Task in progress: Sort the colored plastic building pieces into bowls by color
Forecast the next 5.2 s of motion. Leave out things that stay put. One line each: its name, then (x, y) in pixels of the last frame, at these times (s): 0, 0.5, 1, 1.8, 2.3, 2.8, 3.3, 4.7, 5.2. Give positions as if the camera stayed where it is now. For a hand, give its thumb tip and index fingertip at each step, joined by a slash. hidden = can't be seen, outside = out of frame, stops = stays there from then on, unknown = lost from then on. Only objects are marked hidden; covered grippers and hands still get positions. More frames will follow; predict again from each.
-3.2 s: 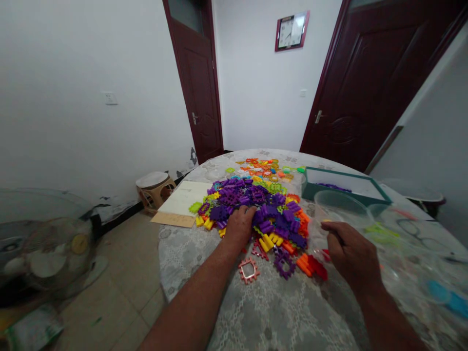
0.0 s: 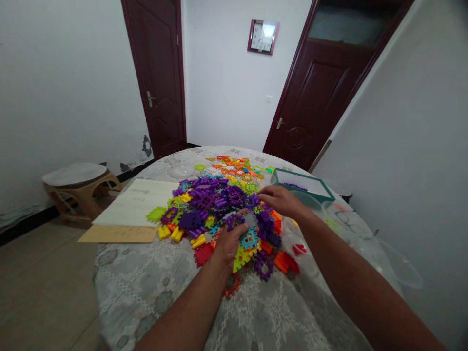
light blue lattice piece: (249, 240) (252, 241) (251, 240) (256, 247) (252, 238) (253, 241) (257, 244) hidden hidden
gray gear piece: (250, 221) (258, 206) (274, 181) hidden hidden hidden hidden hidden hidden
purple flat piece: (234, 223) (241, 224) (243, 222) (266, 199) (294, 188) hidden hidden hidden hidden
left hand: (251, 223)/(246, 210) (255, 225)/(251, 214) (254, 224)/(251, 215) (262, 236)/(260, 223) (252, 224)/(251, 216) (256, 225)/(258, 220) (257, 225)/(261, 224) (245, 215)/(252, 218) (247, 216)/(251, 218)
right hand: (261, 195)/(258, 197) (265, 201)/(266, 205) (274, 179)/(272, 175) (268, 200)/(269, 201) (293, 191)/(291, 186) (267, 247)/(256, 244) (271, 251)/(264, 246) (269, 274)/(261, 253) (247, 260)/(244, 249)

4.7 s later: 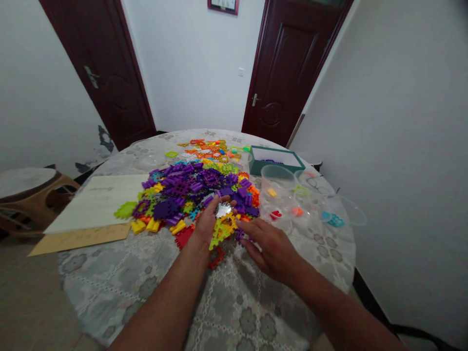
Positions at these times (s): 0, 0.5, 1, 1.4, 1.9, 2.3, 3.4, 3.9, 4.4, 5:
lime green lattice piece: (222, 231) (222, 227) (237, 215) (244, 209) (245, 206) (246, 209) hidden hidden hidden hidden
yellow open frame piece: (231, 223) (233, 217) (242, 203) (250, 200) (283, 171) (279, 178) hidden hidden hidden hidden
gray gear piece: (224, 210) (223, 211) (228, 211) (232, 212) (230, 210) (232, 212) (239, 220) (258, 215) (336, 207) (252, 152)
left hand: (220, 195)/(229, 197) (222, 196)/(227, 197) (237, 205)/(234, 201) (246, 217)/(241, 201) (245, 214)/(239, 201) (246, 215)/(241, 202) (242, 212)/(244, 204) (247, 209)/(249, 207) (240, 204)/(242, 203) (223, 198)/(231, 201)
right hand: (244, 242)/(236, 226) (225, 235)/(222, 226) (240, 223)/(235, 211) (248, 217)/(244, 204) (283, 179)/(279, 168) (266, 202)/(257, 192) (271, 201)/(266, 195) (270, 215)/(266, 213) (330, 204)/(327, 200) (258, 154)/(256, 151)

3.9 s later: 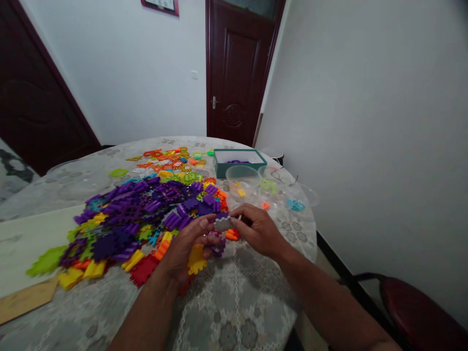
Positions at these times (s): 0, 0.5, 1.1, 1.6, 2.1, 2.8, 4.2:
gray gear piece: (223, 223) (293, 197) (213, 158) hidden hidden hidden hidden
yellow gear piece: (197, 259) (195, 253) (191, 250) (189, 243) (209, 226) (269, 199) (244, 187)
left hand: (210, 221)/(214, 216) (203, 217)/(207, 215) (183, 214)/(194, 215) (162, 216)/(181, 216) (163, 215)/(189, 212) (167, 212)/(187, 212) (114, 228)/(128, 224)
right hand: (234, 220)/(230, 220) (288, 195)/(286, 191) (219, 159)/(217, 156) (202, 218)/(195, 216) (213, 222)/(213, 221) (279, 198)/(276, 195) (209, 245)/(199, 231)

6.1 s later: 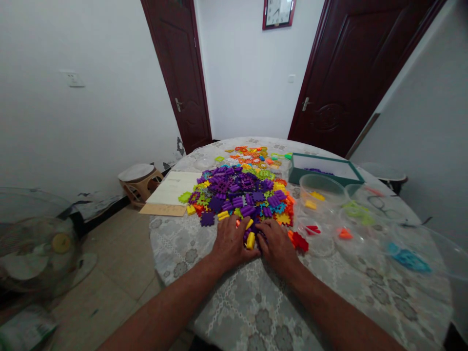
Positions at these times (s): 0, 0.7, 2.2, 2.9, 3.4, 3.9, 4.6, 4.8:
purple open frame piece: hidden hidden hidden (271, 222) (274, 219) (289, 213) (289, 217) (315, 177)
yellow ridged block: (251, 240) (252, 235) (251, 227) (243, 197) (253, 198) (253, 200) (251, 201) (254, 204)
orange lattice piece: hidden hidden hidden (243, 224) (246, 224) (247, 226) (249, 229) (251, 231)
left hand: (257, 252)/(251, 220) (255, 246)/(260, 227) (249, 232)/(256, 222) (253, 205)/(249, 193) (258, 209)/(256, 194) (259, 209)/(260, 197) (263, 211)/(264, 200) (265, 213)/(267, 205)
right hand: (260, 234)/(254, 227) (262, 232)/(256, 229) (262, 230)/(256, 221) (274, 219)/(270, 214) (281, 218)/(276, 212) (285, 215)/(286, 201) (297, 218)/(292, 221) (320, 181)/(319, 183)

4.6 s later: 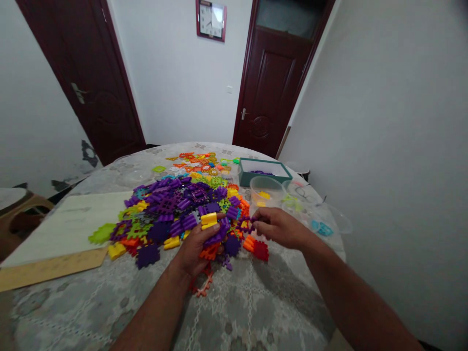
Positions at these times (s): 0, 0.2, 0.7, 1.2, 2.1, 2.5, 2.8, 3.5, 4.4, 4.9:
purple open frame piece: (248, 225) (263, 181) hidden hidden hidden hidden hidden hidden hidden hidden
yellow ridged block: (209, 221) (212, 223) (217, 227) (256, 193) (268, 197) (268, 197) (268, 197) hidden hidden hidden
purple ridged block: (218, 233) (223, 234) (228, 240) (219, 233) (223, 233) (265, 218) (300, 215) (272, 175) hidden hidden
purple ridged block: hidden (215, 241) (219, 247) (209, 239) (213, 240) (211, 237) (212, 237) (212, 236) (240, 208) (269, 173)
left hand: (222, 227)/(222, 213) (225, 229)/(226, 218) (230, 234)/(232, 227) (218, 226)/(225, 222) (221, 227)/(226, 223) (219, 226)/(225, 219) (219, 226)/(225, 220) (215, 224)/(223, 220) (209, 218)/(223, 222) (206, 217)/(220, 221)
right hand: (256, 226)/(252, 229) (268, 184)/(267, 186) (236, 213)/(230, 210) (257, 194)/(257, 193) (226, 239)/(220, 228) (266, 223)/(264, 212) (299, 218)/(300, 206) (266, 178)/(264, 172) (241, 212)/(236, 208) (263, 173)/(264, 168)

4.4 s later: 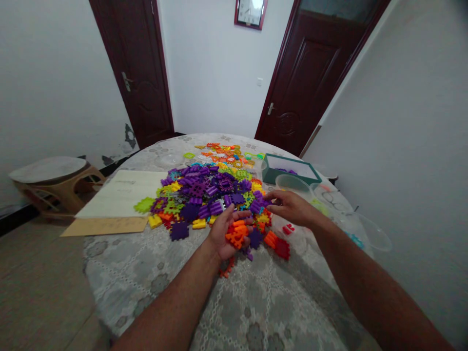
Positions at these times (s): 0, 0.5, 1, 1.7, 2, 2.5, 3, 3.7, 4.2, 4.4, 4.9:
purple ridged block: (266, 202) (299, 172) hidden hidden hidden hidden hidden hidden hidden hidden hidden
orange lattice piece: (235, 238) (233, 238) (237, 231) (333, 198) (335, 210) (337, 232) hidden hidden hidden hidden hidden
orange ridged block: (241, 229) (239, 228) (243, 226) (250, 224) (252, 227) (254, 231) (325, 203) (335, 232) (335, 232) hidden hidden
red gear piece: hidden hidden hidden hidden (240, 228) (244, 228) (250, 229) (259, 229) (282, 218) (298, 207) (307, 226)
left hand: (236, 207)/(248, 213) (233, 205)/(246, 211) (234, 208)/(245, 210) (242, 215)/(250, 210) (244, 218)/(253, 211) (245, 219)/(256, 210) (253, 215)/(252, 220) (262, 224)/(259, 213) (260, 221)/(258, 213) (262, 225)/(258, 216) (292, 265)/(296, 246)
right hand: (267, 206)/(262, 201) (292, 171)/(293, 166) (238, 242)/(233, 227) (323, 205)/(331, 193) (321, 208)/(325, 197) (252, 242)/(246, 225) (314, 206)/(319, 193) (264, 237)/(263, 218) (276, 230)/(280, 211) (292, 213)/(295, 201) (311, 206)/(305, 200)

